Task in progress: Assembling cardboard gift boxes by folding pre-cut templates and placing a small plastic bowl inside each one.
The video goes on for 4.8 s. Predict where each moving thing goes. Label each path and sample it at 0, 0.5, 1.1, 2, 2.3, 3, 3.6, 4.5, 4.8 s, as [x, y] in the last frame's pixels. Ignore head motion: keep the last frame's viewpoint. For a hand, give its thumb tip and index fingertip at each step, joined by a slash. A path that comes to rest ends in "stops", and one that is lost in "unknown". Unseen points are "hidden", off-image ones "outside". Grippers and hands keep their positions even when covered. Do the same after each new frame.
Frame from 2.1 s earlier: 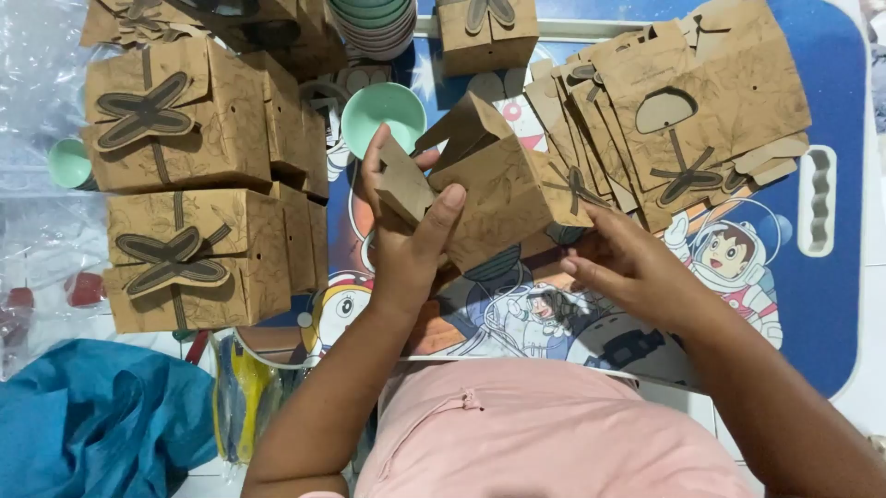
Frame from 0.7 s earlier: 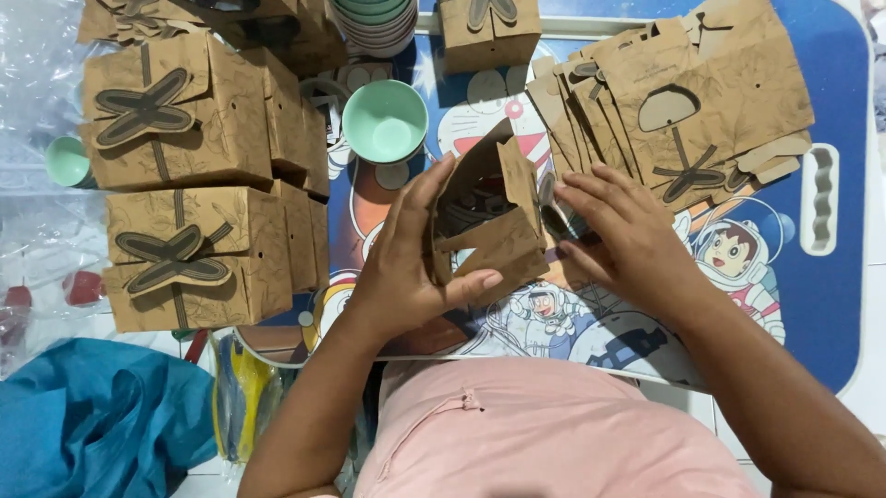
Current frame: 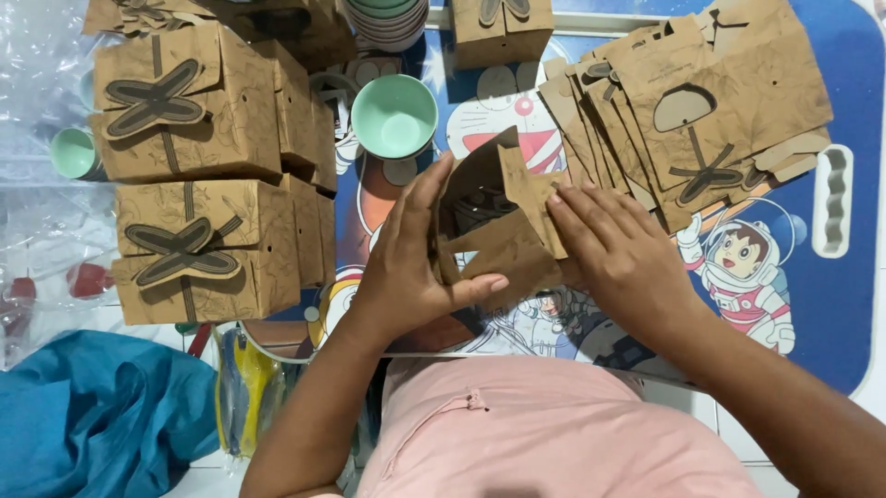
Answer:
brown cardboard gift box: [498, 221] [509, 237] [529, 238] [521, 247] [522, 247] [522, 246] [521, 251] stops
left hand: [501, 282]/[447, 161] [511, 299]/[474, 177] [537, 311]/[494, 209] [511, 290]/[496, 242] [516, 290]/[509, 239] [515, 293]/[516, 245] [516, 294]/[520, 251] [516, 301]/[509, 228] [516, 305]/[505, 227]
right hand: [570, 246]/[554, 201] [573, 282]/[551, 243] [627, 244]/[621, 180] [558, 286]/[540, 278] [556, 286]/[539, 282] [548, 306]/[538, 290] [527, 212]/[509, 187] [533, 257]/[547, 243] [538, 236]/[553, 236]

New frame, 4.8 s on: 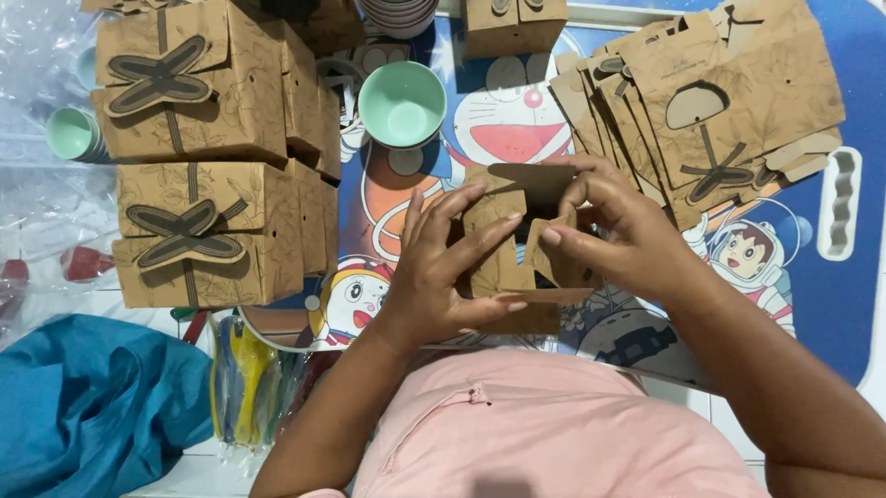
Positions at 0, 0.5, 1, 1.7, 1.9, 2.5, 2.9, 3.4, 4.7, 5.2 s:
left hand: [522, 301]/[515, 221] [520, 301]/[514, 223] [520, 289]/[506, 207] [519, 295]/[503, 240] [524, 300]/[506, 232] [528, 300]/[515, 212] [518, 288]/[517, 223] [515, 280]/[509, 217] [515, 282]/[508, 213] [514, 279]/[516, 222]
right hand: [547, 231]/[563, 231] [551, 221]/[566, 225] [547, 230]/[559, 222] [564, 210]/[573, 211] [544, 225]/[553, 206] [547, 223]/[544, 195] [571, 294]/[554, 282] [572, 351]/[545, 318] [549, 265]/[547, 206] [567, 305]/[547, 218]

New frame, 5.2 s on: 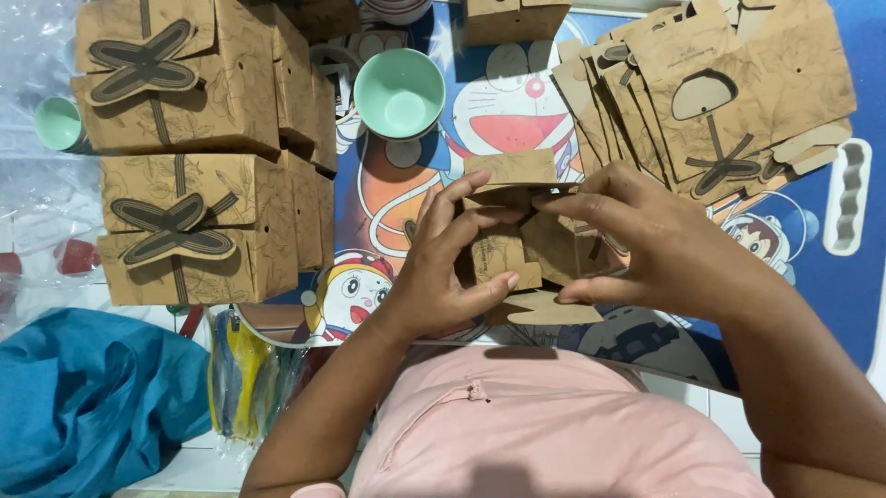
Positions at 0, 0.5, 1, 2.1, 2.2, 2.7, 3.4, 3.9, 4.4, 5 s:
brown cardboard gift box: [526, 238] [523, 233] [528, 234] [520, 233] [520, 233] [522, 231] [526, 229] [528, 229] [542, 248] [535, 239]
left hand: [514, 274]/[516, 215] [513, 278]/[511, 205] [493, 267]/[491, 198] [540, 302]/[490, 199] [541, 302]/[491, 197] [534, 301]/[491, 198] [532, 299]/[489, 196] [529, 303]/[490, 195] [531, 319]/[511, 208] [532, 305]/[513, 203]
right hand: [568, 300]/[548, 211] [555, 280]/[553, 202] [618, 241]/[599, 207] [559, 252]/[548, 221] [559, 250]/[551, 220] [544, 245]/[553, 212] [549, 232]/[563, 192] [560, 226]/[584, 178] [576, 229]/[556, 222] [568, 227]/[556, 216]

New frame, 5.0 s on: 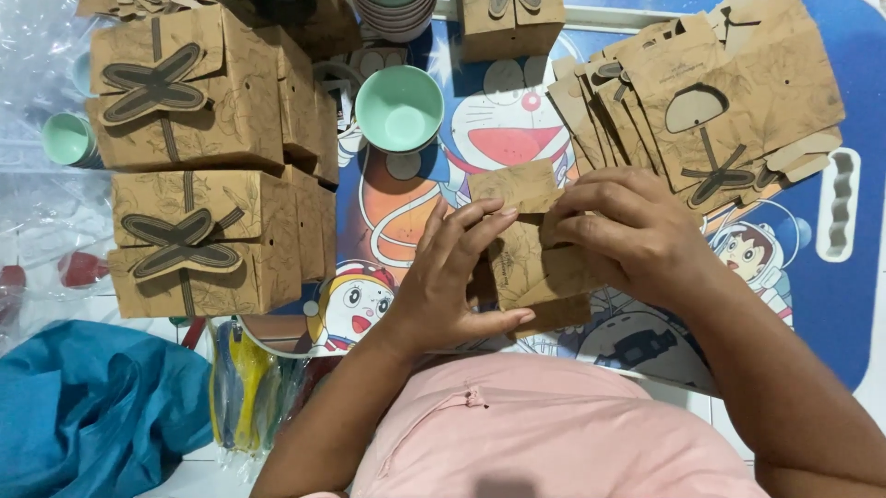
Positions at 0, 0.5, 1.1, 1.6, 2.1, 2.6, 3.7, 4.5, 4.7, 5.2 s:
brown cardboard gift box: [533, 250] [525, 239] [529, 232] [529, 233] [527, 230] [526, 228] [530, 234] [525, 226] [522, 239] [539, 252]
left hand: [531, 315]/[511, 216] [528, 299]/[490, 203] [527, 297]/[501, 208] [527, 296]/[501, 201] [574, 278]/[568, 152] [571, 261]/[552, 155] [569, 275]/[562, 165] [443, 200]/[498, 180] [447, 208]/[461, 172] [482, 252]/[430, 172]
right hand: [565, 239]/[553, 228] [561, 242]/[535, 228] [613, 179]/[593, 150] [561, 217]/[550, 204] [575, 203]/[568, 190] [555, 239]/[554, 192] [570, 194]/[558, 171] [613, 235]/[605, 132] [582, 224]/[571, 150] [587, 231]/[584, 181]

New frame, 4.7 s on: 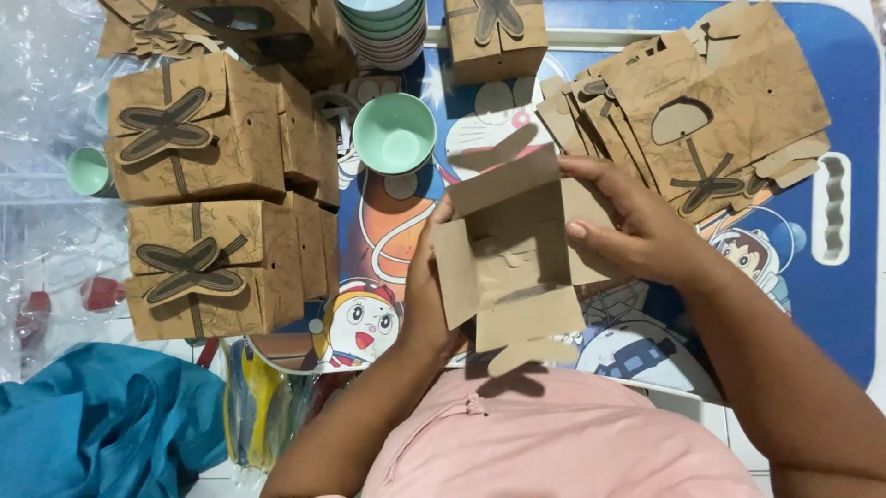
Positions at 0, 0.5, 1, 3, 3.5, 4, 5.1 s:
brown cardboard gift box: [515, 249] [530, 261] [534, 247] [527, 248] [527, 248] [527, 248] [523, 254]
left hand: [441, 221]/[455, 187] [473, 263]/[421, 189] [467, 242]/[472, 203] unknown
right hand: [572, 233]/[557, 162] [575, 240]/[568, 192] [547, 268]/[537, 168] [618, 161]/[607, 145] [618, 165]/[609, 148] [617, 163]/[606, 146] [588, 291]/[561, 258]

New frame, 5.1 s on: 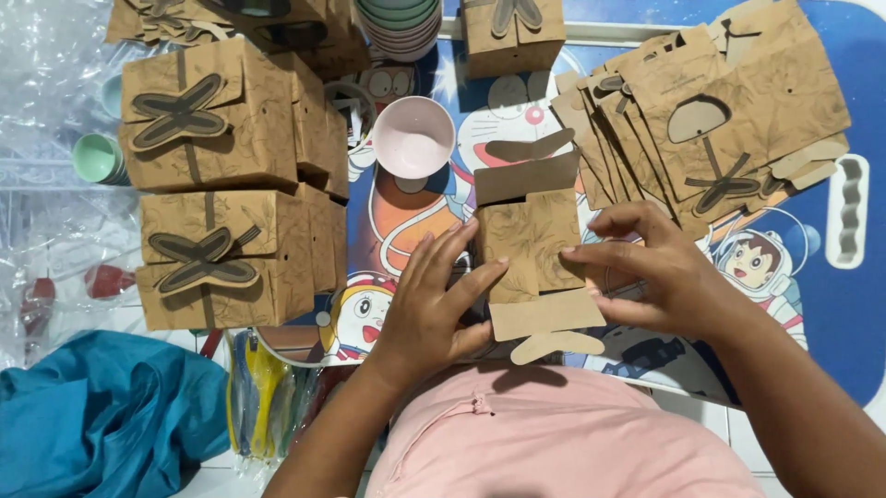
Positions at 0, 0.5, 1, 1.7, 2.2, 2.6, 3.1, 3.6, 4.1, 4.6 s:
brown cardboard gift box: [533, 252] [550, 250] [551, 257] [556, 275] [558, 271] [550, 266] [550, 267] [551, 266] [556, 269] [559, 273]
left hand: [494, 316]/[502, 263] [539, 318]/[540, 264] [539, 288]/[517, 257] [554, 282]/[545, 275] [561, 275]/[548, 273] [538, 261]/[527, 269] [541, 261]/[533, 266] [541, 256]/[526, 252] [567, 266]/[558, 261] [560, 247]/[553, 231]
right hand: [597, 290]/[571, 256] [592, 305]/[585, 266] [576, 295]/[603, 245] [610, 288]/[584, 263] [588, 267]/[580, 261] [597, 252]/[590, 245] [594, 257]/[583, 251] [590, 268]/[576, 269] [612, 272]/[593, 265] [589, 299]/[579, 285]

